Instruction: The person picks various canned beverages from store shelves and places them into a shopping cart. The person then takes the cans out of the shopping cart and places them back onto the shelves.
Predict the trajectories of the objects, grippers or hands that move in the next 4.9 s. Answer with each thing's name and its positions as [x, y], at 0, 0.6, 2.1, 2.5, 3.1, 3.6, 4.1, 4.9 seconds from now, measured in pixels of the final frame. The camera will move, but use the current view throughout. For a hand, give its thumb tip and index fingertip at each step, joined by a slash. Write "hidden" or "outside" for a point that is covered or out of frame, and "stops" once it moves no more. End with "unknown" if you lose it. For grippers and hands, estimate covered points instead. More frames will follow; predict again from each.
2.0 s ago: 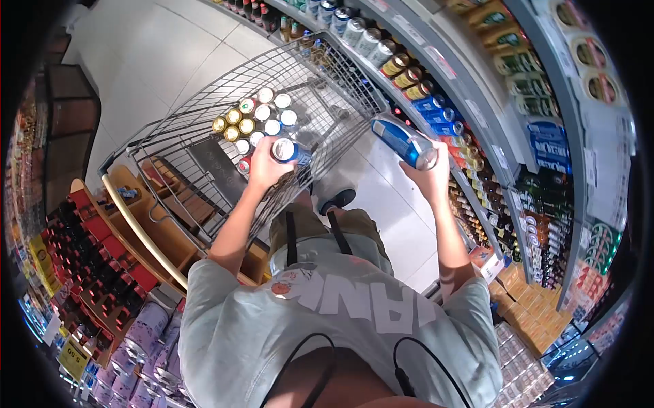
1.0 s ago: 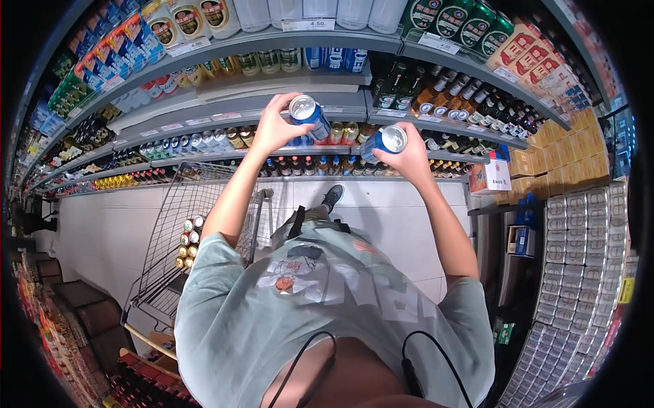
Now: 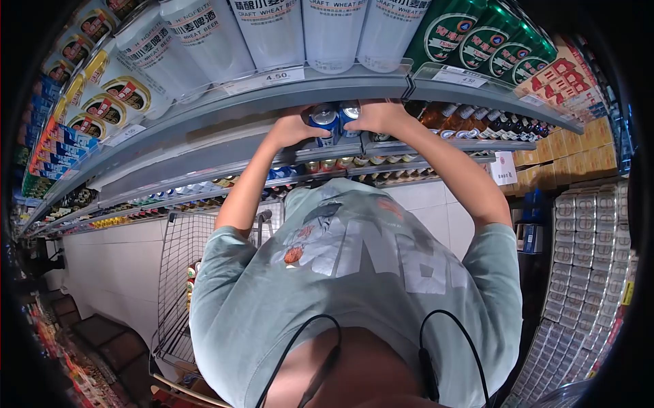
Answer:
blue beer can: [213, 284] [213, 284] [213, 284] [213, 284] hidden hidden [216, 286] [216, 191]
blue beer can: [212, 275] [212, 275] [212, 275] [212, 275] [212, 273] [215, 273] [218, 257] [300, 201]
left hand: [328, 137]/[325, 102] [335, 134]/[332, 100] [245, 320]/[245, 316] [215, 310]/[209, 306] [210, 288]/[204, 281] [207, 289]/[204, 281] [212, 293]/[201, 282] [211, 216]/[203, 177]
right hand: [349, 128]/[350, 91] [355, 136]/[349, 96] [281, 267]/[292, 286] [252, 266]/[269, 278] [214, 281]/[209, 263] [215, 280]/[214, 266] [217, 266]/[220, 250] [306, 230]/[298, 183]

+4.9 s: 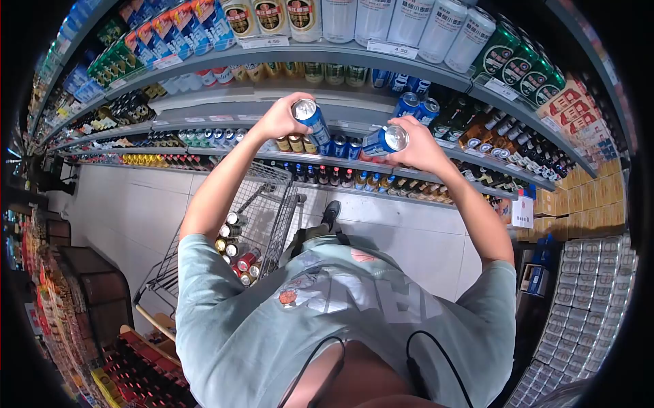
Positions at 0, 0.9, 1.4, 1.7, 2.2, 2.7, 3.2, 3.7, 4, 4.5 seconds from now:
blue beer can: [311, 121] [364, 105] stops
blue beer can: [384, 142] [385, 105] stops
dark green beer can: [223, 231] [223, 231] [223, 231] [223, 231] [223, 231] [223, 231] [223, 231] [223, 231] [223, 231] [209, 237]
dark green beer can: [230, 218] [230, 218] [230, 218] [230, 218] [230, 218] [230, 218] [230, 218] [230, 218] [230, 218] [218, 225]
metal shopping cart: [225, 245] [225, 245] [225, 245] [225, 245] [225, 245] [228, 255] [223, 259] [212, 261] [208, 264] [203, 251]
left hand: [308, 132]/[314, 101] [361, 104]/[374, 86] [360, 106]/[371, 87] [362, 106]/[372, 85] [287, 161]/[281, 152] [259, 284]/[248, 287] [256, 287]/[252, 294] [243, 278]/[240, 283] [232, 277]/[232, 281] [201, 236]/[192, 230]
right hand: [389, 157]/[392, 123] [389, 105]/[390, 88] [389, 110]/[390, 95] [391, 110]/[383, 86] [390, 104]/[389, 103] [324, 186]/[322, 189] [259, 199]/[267, 199] [245, 225]/[243, 207] [219, 226]/[209, 212] [211, 227]/[203, 217]

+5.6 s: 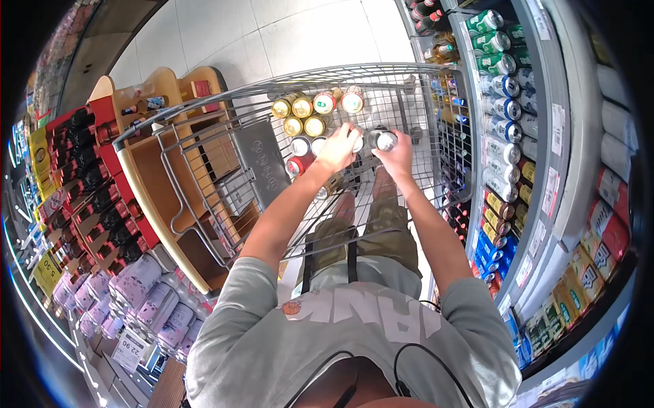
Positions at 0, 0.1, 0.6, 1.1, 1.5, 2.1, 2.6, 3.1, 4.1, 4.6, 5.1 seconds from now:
dark green beer can: [354, 144] [357, 145] [412, 172] [512, 285] [531, 308] [529, 295] [528, 301] [528, 299] [525, 307] stops
dark green beer can: [383, 140] [390, 145] [477, 250] [503, 339] [518, 329] [520, 314] [520, 317] [520, 322] [517, 328] stops
left hand: [351, 156]/[357, 133] [357, 162]/[358, 134] [404, 251]/[430, 219] [492, 365]/[520, 362] [519, 352]/[532, 357] [519, 332]/[530, 336] [520, 333]/[531, 336] [523, 329]/[535, 322] [523, 336]/[535, 330] [353, 207]/[352, 195] [321, 111]/[329, 83]
right hand: [374, 151]/[393, 132] [384, 159]/[403, 140] [463, 322]/[501, 306] [482, 385]/[506, 383] [500, 369]/[522, 362] [506, 350]/[526, 341] [510, 346]/[529, 340] [514, 347]/[531, 337] [515, 371]/[520, 364] [453, 273]/[446, 276] [348, 119]/[352, 87]

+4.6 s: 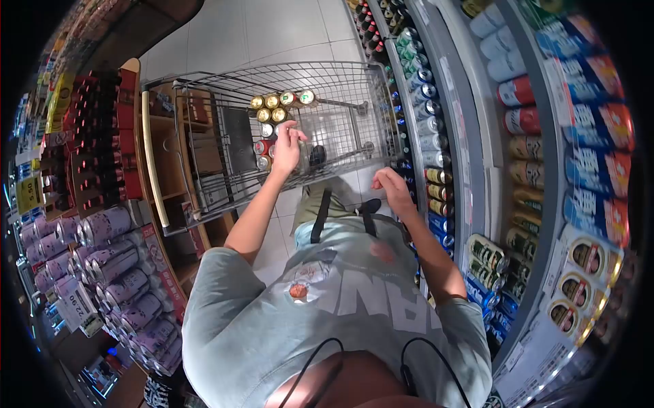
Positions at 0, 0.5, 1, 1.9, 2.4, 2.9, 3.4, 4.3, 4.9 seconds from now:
gold can with red rim and green tab: [288, 99] [292, 94] [299, 98] [469, 174] [501, 206] [498, 212] [500, 214] [493, 212] [493, 212]
gold can with red rim and green tab: [306, 98] [309, 103] [317, 109] [485, 231] [497, 234] [492, 232] [496, 235] [490, 234] [490, 234]
metal shopping cart: [271, 133] [271, 133] [271, 133] [271, 133] [271, 133] [271, 133] [271, 133] [275, 135] [260, 124]
left hand: [296, 130]/[296, 124] [286, 101]/[293, 82] [295, 102]/[299, 88] [473, 193]/[486, 160] [500, 227]/[519, 213] [498, 231]/[515, 222] [501, 233]/[517, 223] [312, 182]/[297, 177] [308, 157]/[294, 158]
right hand: [378, 174]/[374, 181] [303, 104]/[307, 82] [309, 105]/[312, 88] [483, 262]/[510, 247] [503, 252]/[523, 243] [497, 242]/[516, 232] [500, 241]/[516, 232] [443, 258]/[458, 247] [394, 225]/[399, 214]

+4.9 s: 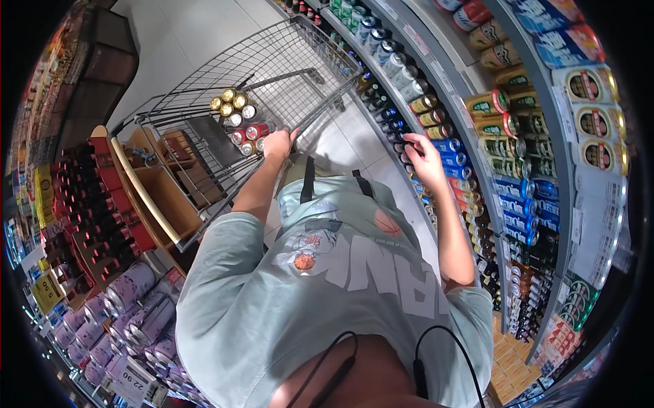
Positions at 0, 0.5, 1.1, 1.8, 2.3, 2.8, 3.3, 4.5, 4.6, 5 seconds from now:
pale gold beer can: [248, 149] [248, 149] [236, 137] [239, 139] [239, 136] [222, 122] [322, 88] [461, 55] [460, 58] [459, 63]
pale gold beer can: [262, 145] [262, 145] [250, 128] [255, 112] [269, 82] [366, 137] [404, 207] [484, 74] [482, 76] [475, 76]
metal shopping cart: [240, 122] [222, 102] [214, 97] stops
left hand: [298, 131]/[285, 138] [276, 121]/[274, 124] [230, 129]/[234, 136] [231, 122]/[238, 133] [229, 126]/[231, 140] [218, 129]/[209, 134] [310, 71]/[314, 63] [470, 48]/[479, 40] [467, 53]/[477, 43] [470, 51]/[478, 49]
right hand: [406, 148]/[406, 136] [255, 94]/[256, 89] [242, 136]/[248, 119] [251, 117]/[253, 102] [264, 90]/[271, 69] [368, 149]/[393, 126] [440, 210]/[425, 192] [485, 63]/[503, 57] [483, 64]/[501, 59] [479, 62]/[497, 54]

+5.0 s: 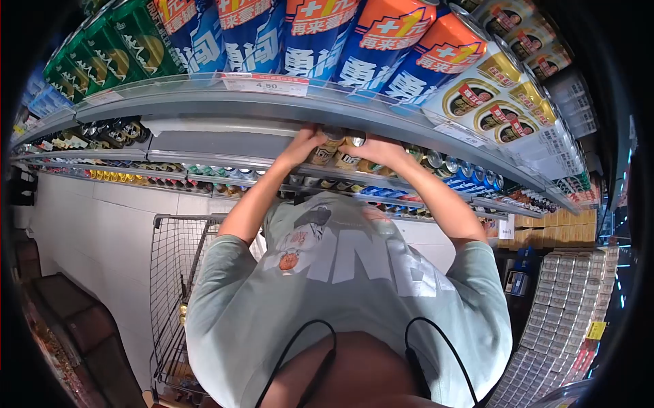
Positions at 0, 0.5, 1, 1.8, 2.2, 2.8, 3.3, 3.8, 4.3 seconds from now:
red and white beer can: [218, 326] [218, 326] [218, 326] [218, 326] [218, 326] [218, 326] [211, 321] [216, 323] [202, 331]
red and white beer can: [226, 313] [226, 313] [226, 313] [226, 313] [226, 313] [226, 313] [235, 300] [229, 310] [231, 324]
metal shopping cart: [189, 291] [189, 291] [189, 291] [217, 332] [213, 341] [193, 337] [187, 330] stops
left hand: [326, 137]/[328, 119] [330, 133]/[334, 121] [327, 132]/[327, 123] [252, 334]/[241, 337] [247, 339]/[242, 343] [216, 337]/[205, 335] [213, 323]/[202, 325] [217, 328]/[208, 330] [208, 339]/[191, 334]
right hand: [344, 151]/[349, 117] [356, 162]/[352, 125] [357, 159]/[354, 124] [381, 250]/[376, 258] [351, 283]/[349, 290] [212, 328]/[212, 322] [229, 312]/[235, 300] [216, 317]/[229, 313] [241, 343]/[235, 325]

